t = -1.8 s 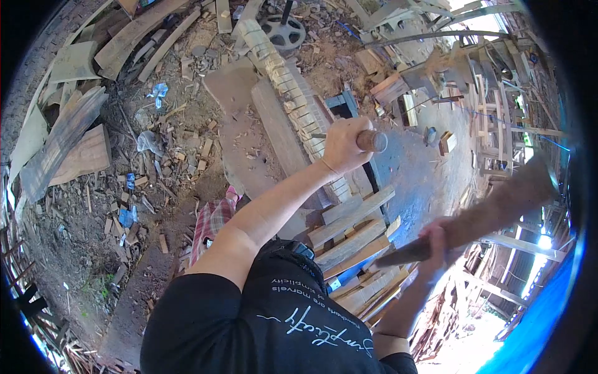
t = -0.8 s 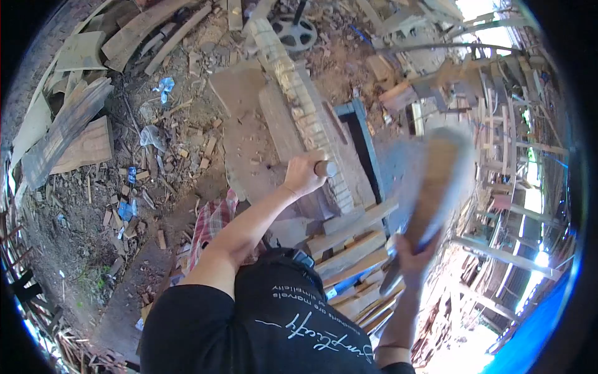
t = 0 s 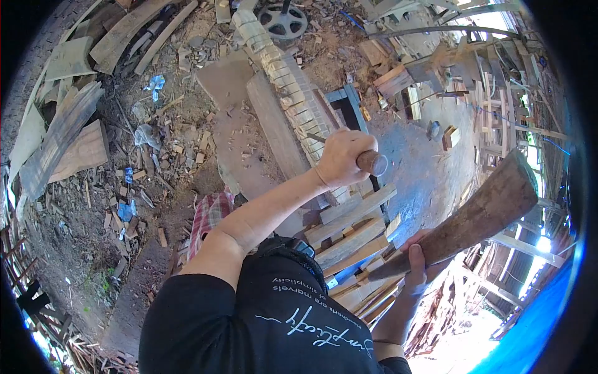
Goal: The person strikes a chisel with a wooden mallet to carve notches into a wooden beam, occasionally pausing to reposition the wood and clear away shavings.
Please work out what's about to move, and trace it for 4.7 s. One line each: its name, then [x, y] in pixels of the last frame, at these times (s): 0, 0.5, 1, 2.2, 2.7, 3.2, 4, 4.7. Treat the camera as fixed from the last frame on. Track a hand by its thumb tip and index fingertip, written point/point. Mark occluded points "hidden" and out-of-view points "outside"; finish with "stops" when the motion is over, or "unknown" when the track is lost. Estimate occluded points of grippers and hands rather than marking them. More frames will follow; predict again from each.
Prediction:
wooden-handled chisel: [363, 159] [361, 145] [355, 144] [354, 142] [359, 141] [369, 174] [342, 199] [375, 187]
wooden club mallet: [465, 226] [421, 196] [388, 191] [488, 261] [488, 267] [459, 219] [370, 239] [384, 243]
left hand: [370, 162]/[371, 152] [371, 146]/[367, 139] [365, 146]/[360, 137] [363, 143]/[359, 135] [368, 141]/[361, 136] [369, 174]/[369, 167] [345, 203]/[349, 196] [385, 189]/[384, 182]
right hand: [415, 244]/[453, 222] [389, 223]/[413, 213] [367, 217]/[393, 201] [457, 251]/[454, 240] [452, 256]/[467, 226] [413, 233]/[435, 214] [352, 255]/[366, 245] [362, 259]/[379, 246]

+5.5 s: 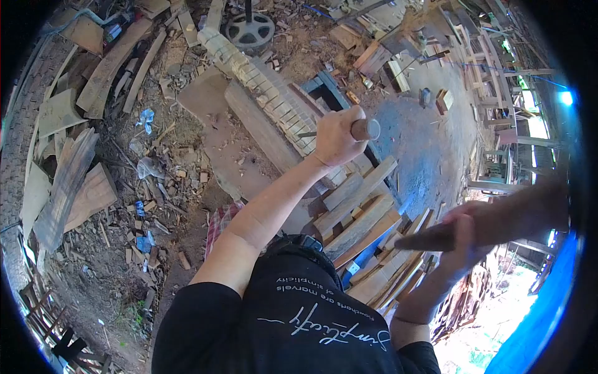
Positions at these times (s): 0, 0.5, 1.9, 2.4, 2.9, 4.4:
wooden-handled chisel: [358, 130] [359, 136] [353, 132] [358, 152] [354, 138] [356, 134]
wooden club mallet: [491, 224] [495, 228] [493, 218] [485, 203] [463, 197] [424, 164]
left hand: [368, 127]/[358, 125] [366, 134]/[360, 131] [360, 129]/[355, 126] [368, 150]/[362, 146] [370, 135]/[360, 132] [363, 130]/[358, 128]
right hand: [458, 211]/[471, 196] [472, 217]/[489, 199] [476, 210]/[485, 192] [452, 205]/[470, 182] [427, 212]/[448, 191] [401, 191]/[434, 178]

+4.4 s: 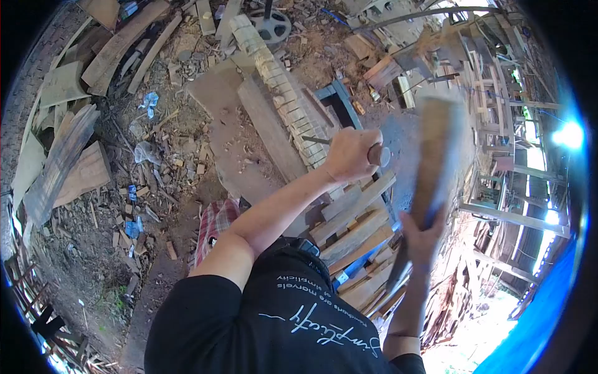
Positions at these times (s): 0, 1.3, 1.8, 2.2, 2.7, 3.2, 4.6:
wooden-handled chisel: [370, 153] [364, 144] [374, 179] [368, 163] [367, 156] stops
wooden club mallet: [428, 190] [385, 199] [426, 215] [426, 211] [391, 204] stops
left hand: [377, 150]/[373, 147] [369, 144]/[365, 139] [389, 178]/[379, 175] [379, 168]/[375, 158] [378, 158]/[376, 149] [376, 155]/[372, 147] [374, 155]/[369, 148]
right hand: [404, 213]/[435, 204] [365, 225]/[385, 212] [389, 237]/[417, 219] [386, 239]/[417, 218] [370, 231]/[396, 211] [369, 229]/[398, 210] [367, 228]/[395, 206]

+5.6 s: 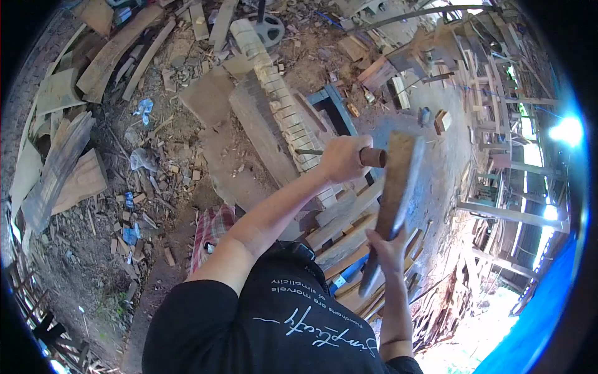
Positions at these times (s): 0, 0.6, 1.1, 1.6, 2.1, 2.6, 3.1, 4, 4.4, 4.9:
wooden-handled chisel: [363, 157] [367, 151] [365, 157] [367, 162] [353, 146] [364, 135] [373, 164] [350, 158] [344, 157] [352, 159]
wooden club mallet: [392, 206] [415, 209] [411, 207] [419, 218] [413, 209] [392, 202] [397, 210] [474, 253] [457, 221] [475, 246]
left hand: [368, 160]/[363, 153] [371, 157]/[370, 150] [365, 161]/[365, 155] [371, 169]/[367, 160] [369, 150]/[359, 145] [375, 147]/[372, 139] [375, 167]/[374, 162] [357, 165]/[352, 155] [355, 167]/[348, 155] [356, 167]/[354, 156]
right hand: [372, 226]/[386, 211] [387, 232]/[403, 221] [382, 222]/[397, 212] [380, 238]/[401, 224] [372, 237]/[403, 218] [370, 223]/[390, 205] [382, 215]/[398, 207] [429, 232]/[443, 229] [410, 227]/[432, 222] [428, 233]/[441, 229]

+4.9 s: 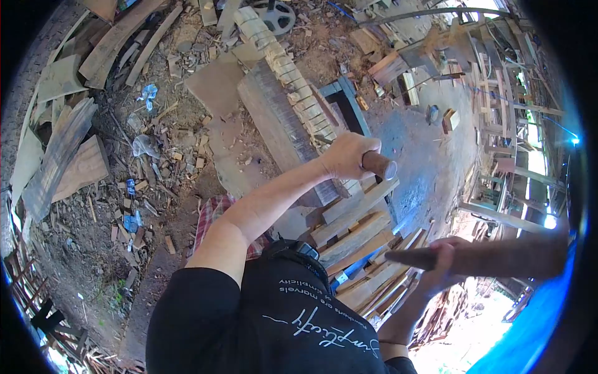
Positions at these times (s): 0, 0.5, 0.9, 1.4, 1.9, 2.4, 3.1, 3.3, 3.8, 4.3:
wooden-handled chisel: [367, 160] [374, 179] [375, 186] [371, 168] [371, 166] [361, 208] [304, 146] [306, 146] [291, 132] [271, 147]
wooden club mallet: [481, 259] [480, 255] [464, 243] [471, 235] [468, 258] [389, 233] [371, 250] [369, 252] [376, 256] [379, 268]
left hand: [370, 168]/[370, 157] [373, 181]/[374, 174] [375, 192]/[379, 181] [378, 178]/[374, 165] [375, 175]/[372, 163] [355, 209]/[360, 201] [314, 149]/[312, 140] [315, 151]/[312, 141] [299, 142]/[289, 131] [282, 157]/[272, 148]
right hand: [438, 242]/[451, 239] [438, 243]/[456, 239] [421, 247]/[453, 237] [430, 241]/[467, 237] [418, 252]/[431, 248] [369, 248]/[383, 237] [351, 255]/[362, 250] [349, 255]/[361, 250] [355, 251]/[366, 254] [365, 260]/[373, 267]

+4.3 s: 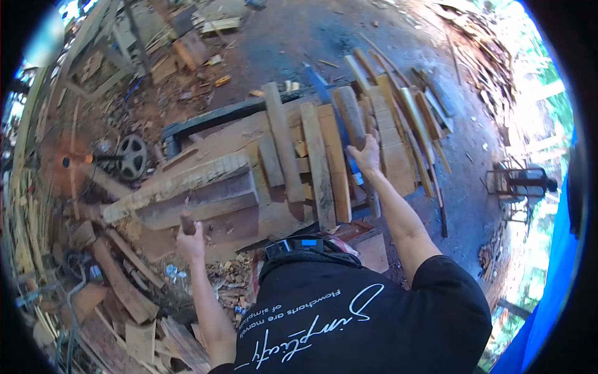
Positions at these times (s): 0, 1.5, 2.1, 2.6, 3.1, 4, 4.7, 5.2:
wooden-handled chisel: [189, 229] [171, 246] [146, 258] [154, 224] [183, 200] [178, 168] [171, 176] [166, 178]
wooden club mallet: [358, 138] [324, 145] [324, 145] [324, 145] [324, 145] [357, 143] [343, 126] [311, 120]
notched wooden beam: [179, 183] [171, 195] [149, 238] [179, 194] [204, 183] stops
left hand: [198, 223]/[192, 225] [169, 233]/[173, 231] [148, 245]/[144, 244] [163, 214]/[154, 194] [193, 196]/[198, 179] [194, 160]/[184, 159] [174, 165]/[166, 174] [169, 168]/[162, 176]
right hand: [350, 146]/[364, 137] [224, 225]/[223, 197] [194, 227]/[182, 214] [198, 199]/[169, 181] [256, 190]/[242, 165] [352, 157]/[365, 150] [345, 160]/[351, 145] [319, 169]/[324, 144]

